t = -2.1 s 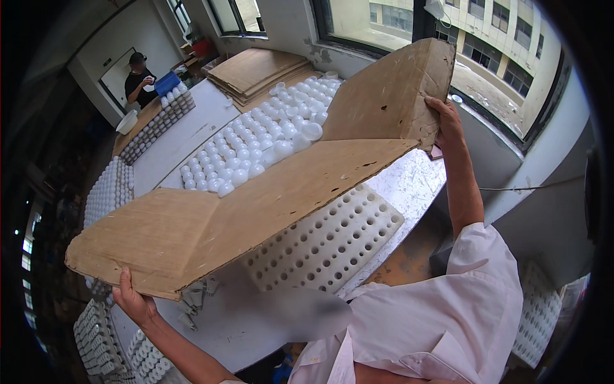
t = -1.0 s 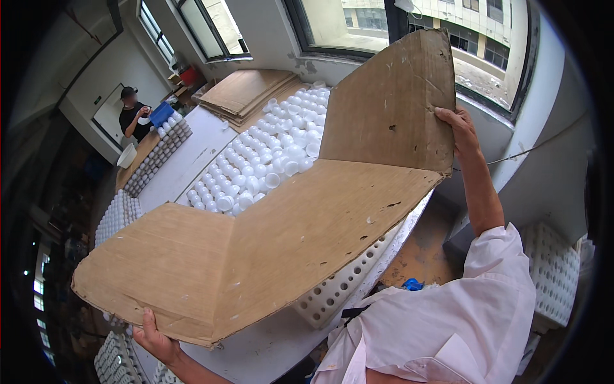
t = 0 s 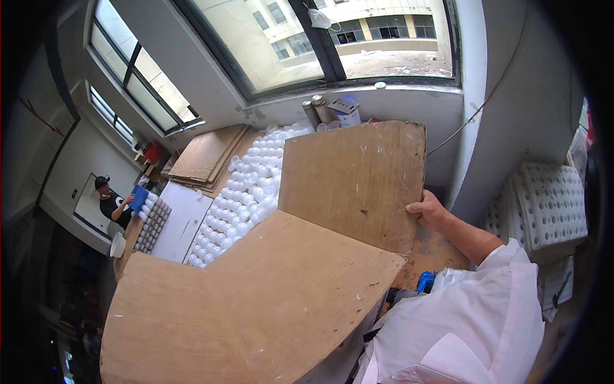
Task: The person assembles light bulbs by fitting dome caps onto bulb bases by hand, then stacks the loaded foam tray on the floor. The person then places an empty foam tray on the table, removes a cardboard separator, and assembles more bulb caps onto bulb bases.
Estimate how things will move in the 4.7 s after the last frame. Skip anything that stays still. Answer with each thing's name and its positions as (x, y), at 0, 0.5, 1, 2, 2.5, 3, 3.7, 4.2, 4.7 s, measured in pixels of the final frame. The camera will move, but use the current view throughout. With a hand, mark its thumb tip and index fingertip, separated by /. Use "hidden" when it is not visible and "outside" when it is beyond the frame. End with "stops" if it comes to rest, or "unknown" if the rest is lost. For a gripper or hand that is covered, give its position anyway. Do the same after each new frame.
large folded cardboard sheet: (297, 288) (275, 285) (266, 275) (276, 179) (217, 140) (218, 145) (223, 156) (213, 152) (219, 143)
left hand: outside outside (220, 363)/(200, 358) (217, 268)/(201, 255) (327, 276)/(314, 277) (337, 280)/(325, 280) (348, 288)/(333, 293) (347, 285)/(330, 290) (333, 279)/(321, 280)
right hand: (408, 209)/(399, 194) (426, 214)/(421, 220) (391, 250)/(388, 254) (375, 203)/(368, 198) (286, 146)/(281, 145) (236, 145)/(235, 144) (243, 156)/(242, 156) (229, 146)/(229, 144) (312, 144)/(306, 141)

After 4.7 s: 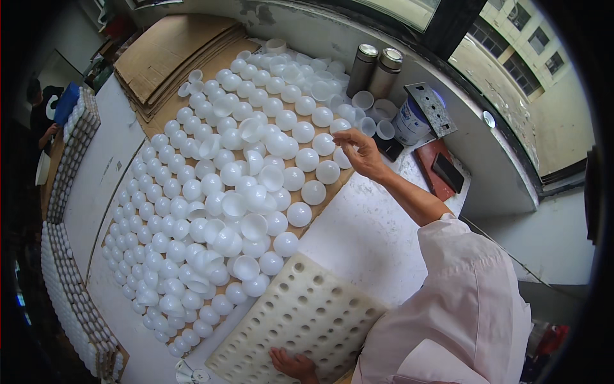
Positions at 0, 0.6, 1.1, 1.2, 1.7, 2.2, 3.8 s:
white dome cap: (385, 130) (378, 123) (373, 119) (379, 111) (290, 154) hidden hidden
white dome cap: hidden hidden (358, 115) (358, 115) (358, 115) (341, 111) (276, 178)
right hand: (347, 143)/(340, 131) (376, 139)/(362, 115) (371, 133)/(371, 109) (369, 128)/(374, 101) (287, 157)/(273, 133) (353, 123)/(332, 104) (315, 128)/(302, 108)

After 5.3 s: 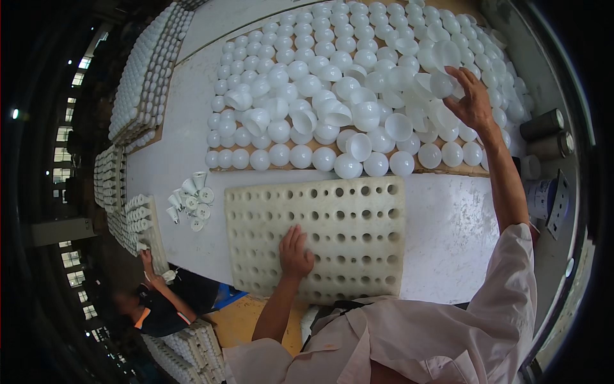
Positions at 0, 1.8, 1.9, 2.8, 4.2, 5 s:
white foam tray with holes: (315, 238) (315, 238) (315, 238) (310, 239) (258, 253) (258, 253)
white dome cap: (442, 84) (416, 255) (417, 255) (427, 253) (314, 259) (217, 283)
white bulb base: (198, 224) (204, 217) (205, 217) (229, 267) (211, 262) (185, 290)
left hand: (305, 251)/(302, 235) (205, 218)/(202, 210) (206, 218)/(202, 210) (247, 268)/(245, 259) (230, 264)/(228, 252) (213, 294)/(218, 284)
right hand: (450, 95)/(449, 67) (421, 244)/(428, 238) (421, 244)/(429, 238) (431, 243)/(431, 237) (310, 266)/(311, 246) (215, 294)/(218, 262)

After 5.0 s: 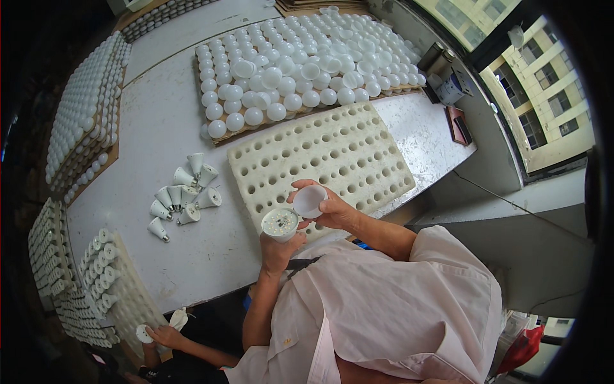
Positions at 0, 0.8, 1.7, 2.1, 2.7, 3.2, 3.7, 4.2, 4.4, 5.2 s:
white dome cap: (310, 202) (309, 200) (301, 239) (302, 240) (313, 241) (282, 220) (230, 144) stops
white bulb base: (280, 226) (283, 228) (290, 246) (287, 243) (298, 246) (281, 241) (236, 154) hidden hidden hidden
white dome cap: hidden hidden hidden hidden hidden (345, 96) (345, 96) (347, 88) (344, 90) (298, 165)
white bulb base: hidden hidden hidden hidden (200, 229) (200, 229) (200, 229) (200, 229) (199, 231) (247, 228)
left hand: (301, 235)/(299, 222) (303, 240)/(300, 226) (303, 257)/(293, 243) (303, 240)/(298, 234) (310, 243)/(306, 244) (262, 220)/(288, 224) (240, 251)/(233, 247) (201, 242)/(188, 230) (208, 247)/(194, 241) (258, 235)/(253, 222)
right hand: (321, 205)/(295, 184) (318, 211)/(291, 187) (313, 257)/(284, 232) (310, 252)/(285, 233) (306, 249)/(297, 244) (285, 235)/(271, 204) (235, 159)/(223, 132) (333, 106)/(340, 92) (340, 104)/(348, 90) (297, 156)/(286, 164)

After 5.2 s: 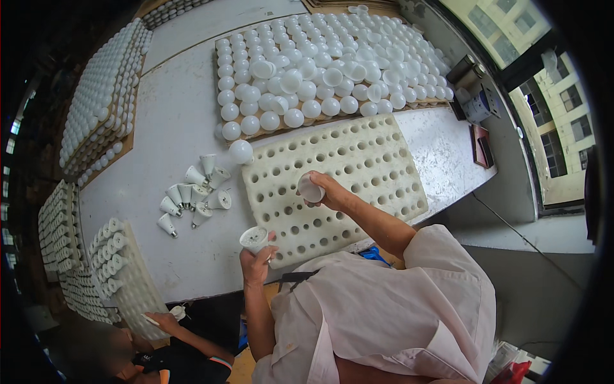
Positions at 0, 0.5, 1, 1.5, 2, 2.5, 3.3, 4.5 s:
white dome cap: (311, 187) (296, 233) (290, 247) (292, 269) (303, 284) (292, 189) (266, 146) (266, 146)
white bulb base: (254, 241) (275, 252) (277, 259) (281, 271) (287, 283) (281, 201) hidden hidden
white dome cap: hidden hidden hidden hidden hidden (279, 111) (285, 106) (295, 219)
white bulb base: (201, 213) (201, 213) (201, 213) (201, 213) (201, 213) (201, 213) (207, 211) (272, 241)
left hand: (265, 248)/(262, 233) (283, 263)/(286, 249) (284, 272)/(288, 256) (295, 279)/(292, 268) (307, 292)/(296, 272) (273, 246)/(275, 245) (216, 227)/(201, 216) (284, 252)/(285, 235)
right hand: (311, 173)/(301, 178) (306, 235)/(291, 209) (301, 252)/(284, 224) (303, 281)/(275, 253) (302, 288)/(288, 280) (287, 206)/(287, 176) (291, 120)/(276, 100) (306, 222)/(280, 204)

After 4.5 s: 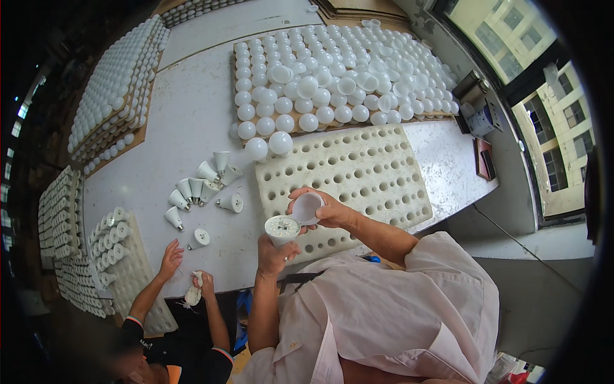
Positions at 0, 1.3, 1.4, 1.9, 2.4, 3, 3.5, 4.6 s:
white dome cap: (307, 208) (313, 258) (312, 256) (305, 234) (326, 143) (304, 136) stops
white bulb base: (282, 230) (293, 259) (293, 255) (293, 245) (317, 149) hidden hidden hidden
white dome cap: (308, 123) (308, 123) (308, 123) (308, 123) (308, 123) (309, 125) (330, 154) (319, 218)
white bulb base: (199, 239) (199, 239) (199, 239) (199, 239) (208, 228) (212, 231) (252, 218) (299, 238)
left hand: (293, 243)/(294, 228) (312, 267)/(304, 261) (312, 265)/(305, 259) (300, 245)/(302, 245) (210, 238)/(201, 225) (214, 244)/(204, 234) (262, 235)/(259, 222) (302, 249)/(303, 238)
right hand: (318, 213)/(291, 196) (308, 269)/(297, 258) (308, 267)/(298, 256) (303, 258)/(292, 229) (319, 159)/(326, 129) (313, 132)/(304, 117) (331, 160)/(325, 138) (321, 236)/(302, 204)

